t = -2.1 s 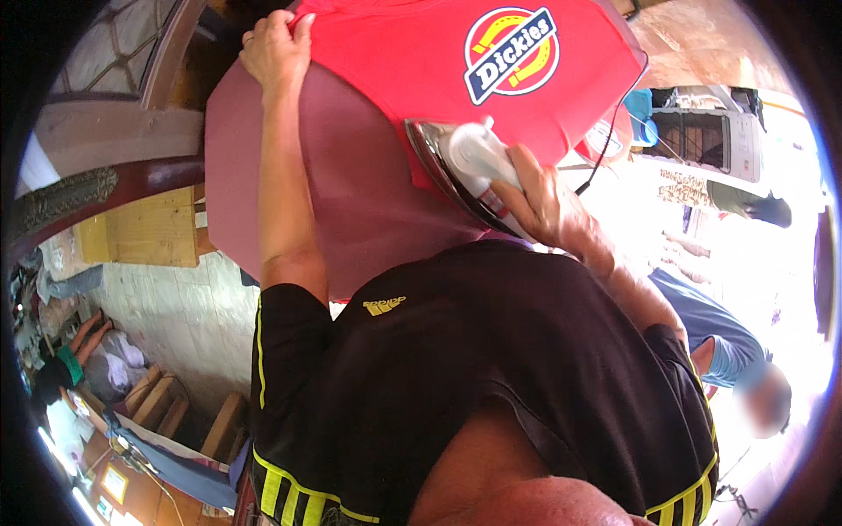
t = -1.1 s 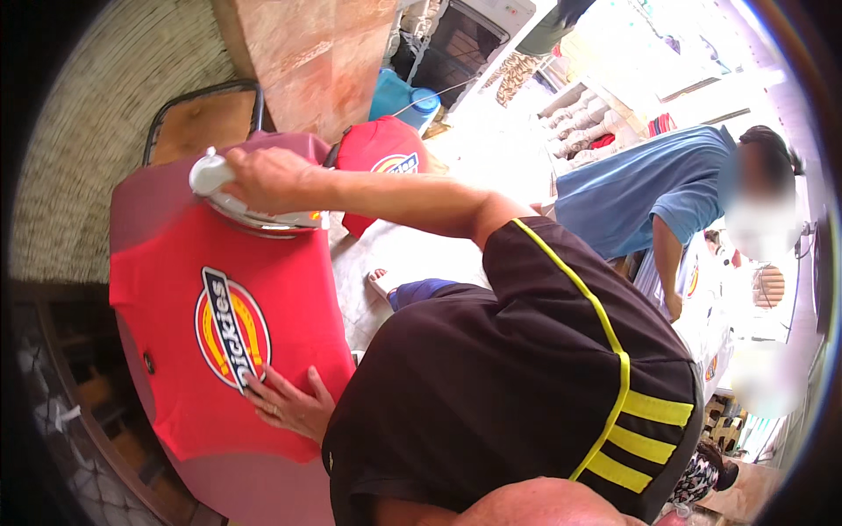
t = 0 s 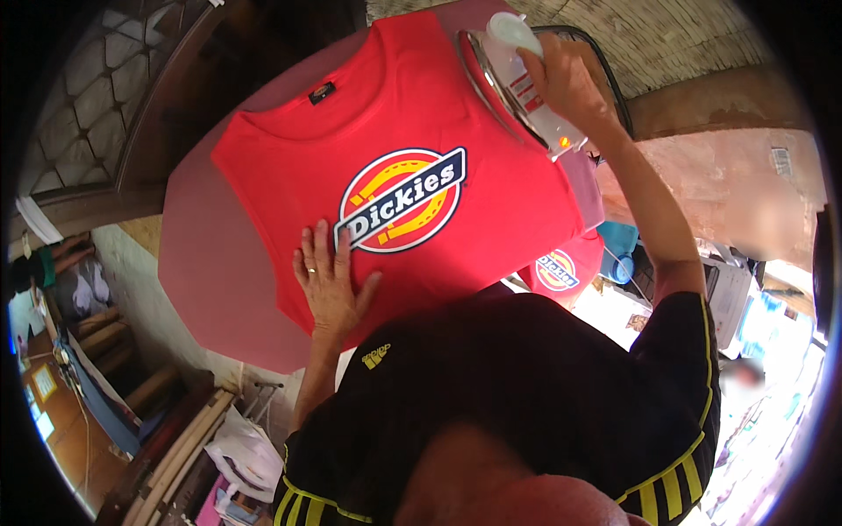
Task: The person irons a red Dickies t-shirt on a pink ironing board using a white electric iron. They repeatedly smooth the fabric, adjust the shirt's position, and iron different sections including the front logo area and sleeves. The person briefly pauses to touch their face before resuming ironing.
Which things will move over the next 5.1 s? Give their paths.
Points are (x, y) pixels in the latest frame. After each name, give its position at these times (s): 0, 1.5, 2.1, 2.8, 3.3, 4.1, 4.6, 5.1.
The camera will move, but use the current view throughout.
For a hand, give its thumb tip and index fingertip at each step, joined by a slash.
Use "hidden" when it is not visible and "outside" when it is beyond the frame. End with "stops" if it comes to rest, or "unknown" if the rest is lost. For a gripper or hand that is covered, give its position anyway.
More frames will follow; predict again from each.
white electric iron: (520, 85) (606, 99) (606, 99) (606, 99) (601, 105) (479, 93) (484, 78) (450, 86)
red Dickies sleeveless shirt: (392, 191) (393, 182) (402, 207) stops
left hand: (376, 273)/(345, 228) (300, 296)/(284, 298) (296, 307)/(278, 308) (265, 151)/(234, 141) (422, 76)/(407, 51) (390, 37)/(386, 39) (385, 37)/(385, 40) (254, 141)/(240, 130)
right hand: (522, 52)/(531, 36) (560, 182)/(564, 177) (577, 177)/(580, 167) (443, 66)/(428, 41) (610, 86)/(606, 83) (474, 61)/(476, 37) (496, 41)/(490, 19) (437, 54)/(433, 42)

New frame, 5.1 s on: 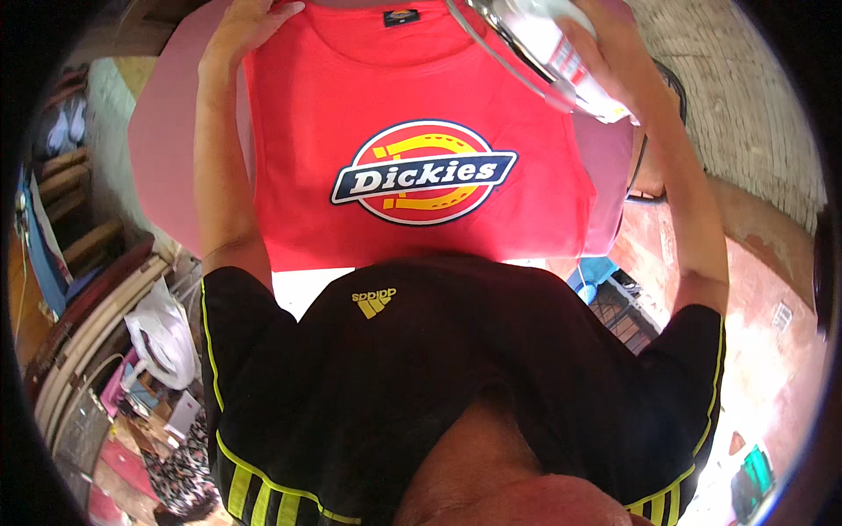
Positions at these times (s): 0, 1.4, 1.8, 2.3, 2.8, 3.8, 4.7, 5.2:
white electric iron: (553, 55) (444, 21) (428, 20) (447, 27) (477, 9) (559, 92) (562, 73) (533, 43)
left hand: (300, 4)/outside outside/(281, 5) outside/(280, 5) outside/(281, 3) outside/(279, 3) (397, 48)/(396, 14) (384, 67)/(317, 10) (360, 50)/(290, 18)
right hand: (561, 20)/(561, 7) outside outside outside outside (575, 88)/(576, 69) (571, 52)/(576, 39) (537, 20)/(550, 16)

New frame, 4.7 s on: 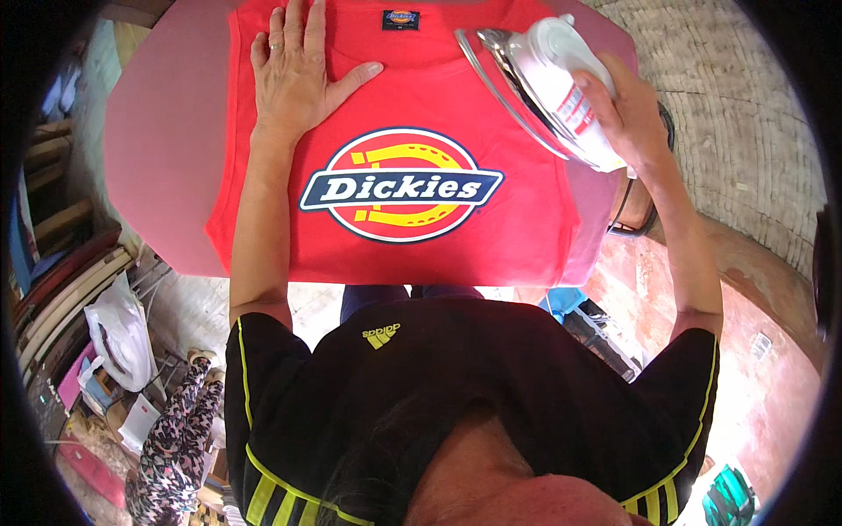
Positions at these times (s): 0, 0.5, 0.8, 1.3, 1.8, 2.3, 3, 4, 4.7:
white electric iron: (559, 95) (535, 60) (517, 64) (497, 62) (516, 101) (341, 50) (326, 25) (290, 12) (292, 7)
left hand: (373, 70)/outside (351, 49)/(286, 5) (347, 47)/(286, 4) (344, 41)/(285, 7) (314, 32)/outside outside (257, 4)/(256, 5) (238, 3)/outside (248, 0)/outside
right hand: (572, 73)/(577, 62) (543, 36)/(555, 36) (516, 40)/(526, 36) (495, 35)/(505, 31) (525, 95)/(538, 74) (333, 10)/(360, 1) outside outside outside

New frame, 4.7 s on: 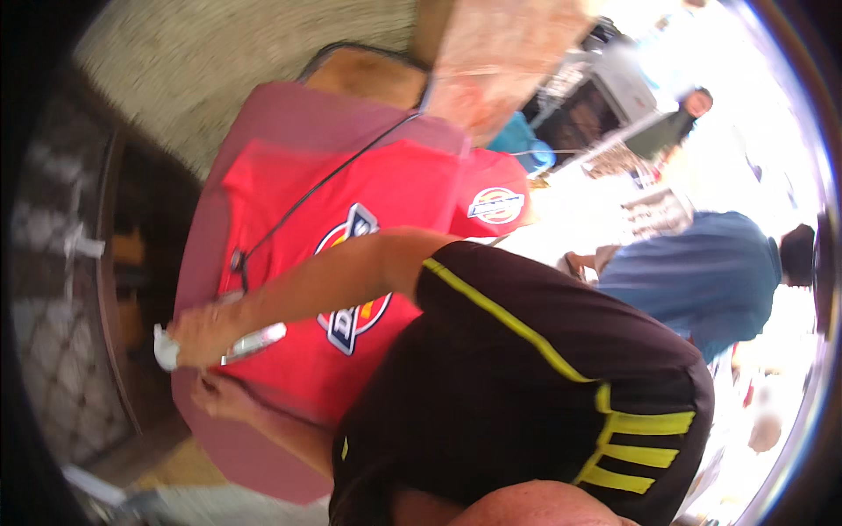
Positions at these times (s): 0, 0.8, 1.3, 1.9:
right hand: (186, 363)/(187, 345) (175, 345)/(180, 319) (185, 358)/(187, 348) (178, 375)/(181, 351)

